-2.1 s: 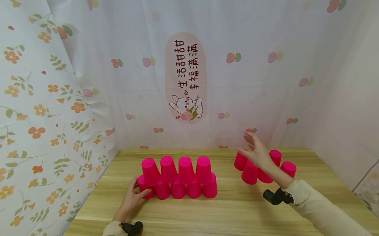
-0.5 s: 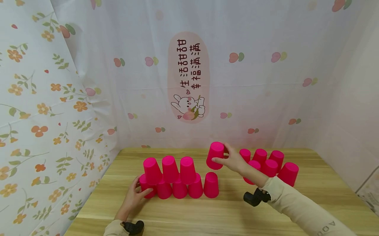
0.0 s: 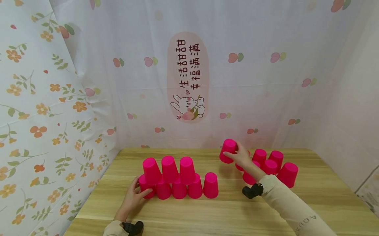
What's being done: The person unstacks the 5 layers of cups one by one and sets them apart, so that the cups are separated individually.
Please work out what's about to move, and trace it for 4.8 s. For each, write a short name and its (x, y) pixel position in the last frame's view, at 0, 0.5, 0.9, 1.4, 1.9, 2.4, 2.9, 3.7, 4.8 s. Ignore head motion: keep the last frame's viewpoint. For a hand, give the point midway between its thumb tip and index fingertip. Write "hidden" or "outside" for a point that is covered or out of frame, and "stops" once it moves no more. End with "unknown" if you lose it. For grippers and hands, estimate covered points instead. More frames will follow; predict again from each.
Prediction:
pink plastic cup: (228, 151) (228, 159) stops
pink plastic cup: (187, 170) (187, 170) (187, 170) (187, 170) (187, 170) (187, 170) (187, 170) (188, 168) (233, 169)
right hand: (230, 148) (232, 156) (233, 159) (233, 158) (233, 156) (226, 140) (196, 156) (188, 164) (235, 166)

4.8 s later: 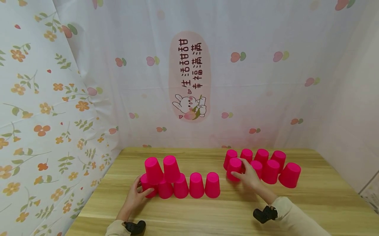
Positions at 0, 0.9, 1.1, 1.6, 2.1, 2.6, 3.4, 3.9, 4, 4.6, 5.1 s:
pink plastic cup: (171, 169) (171, 169) (171, 169) (171, 169) (171, 169) (171, 169) (198, 151) (251, 158) (261, 160) (300, 183) (303, 192)
right hand: (237, 166) (240, 168) (241, 163) (209, 152) (175, 161) (173, 168) (202, 152) (255, 160) (266, 162) (305, 184) (309, 193)

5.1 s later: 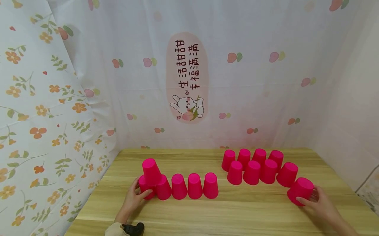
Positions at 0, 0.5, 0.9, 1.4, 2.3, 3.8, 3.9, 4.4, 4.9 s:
pink plastic cup: (152, 172) (152, 172) (152, 172) (152, 172) (152, 172) (152, 168) (153, 165) (184, 144) (238, 142)
right hand: (306, 192) (305, 191) (304, 191) (305, 191) (251, 141) (150, 165) (152, 161) (186, 140) (242, 136)

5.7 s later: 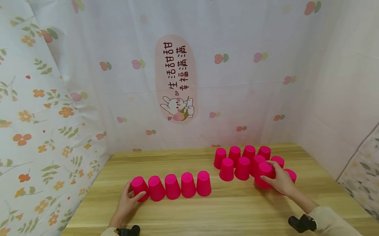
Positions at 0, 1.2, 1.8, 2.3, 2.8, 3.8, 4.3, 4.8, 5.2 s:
pink plastic cup: (204, 184) (204, 184) (204, 184) (204, 184) (203, 183) (234, 174) (250, 178) stops
right hand: (267, 170) (272, 176) (266, 156) (220, 163) (203, 177) (236, 167) (252, 172) (251, 174) (252, 175)

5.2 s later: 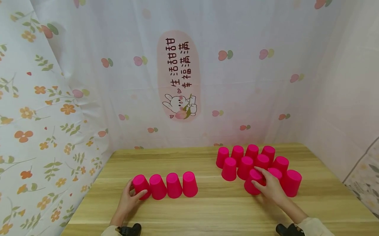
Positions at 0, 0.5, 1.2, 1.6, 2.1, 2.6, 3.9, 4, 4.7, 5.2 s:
pink plastic cup: (189, 184) (189, 184) (189, 184) (189, 184) (189, 184) (189, 184) (234, 185) (234, 185) (236, 184) (235, 182)
right hand: (256, 176) (257, 174) (259, 174) (244, 163) (202, 168) (189, 180) (236, 182) (236, 182) (240, 180) (239, 168)

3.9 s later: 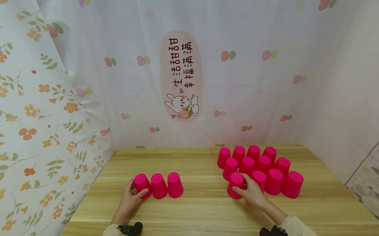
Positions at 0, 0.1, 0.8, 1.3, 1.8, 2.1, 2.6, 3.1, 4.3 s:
pink plastic cup: (175, 185) (175, 185) (175, 185) (175, 185) (175, 185) (175, 185) (175, 185) (184, 171) (208, 160)
right hand: (237, 182) (238, 182) (242, 181) (241, 168) (211, 159) (188, 166) (173, 179) (184, 166) (212, 154)

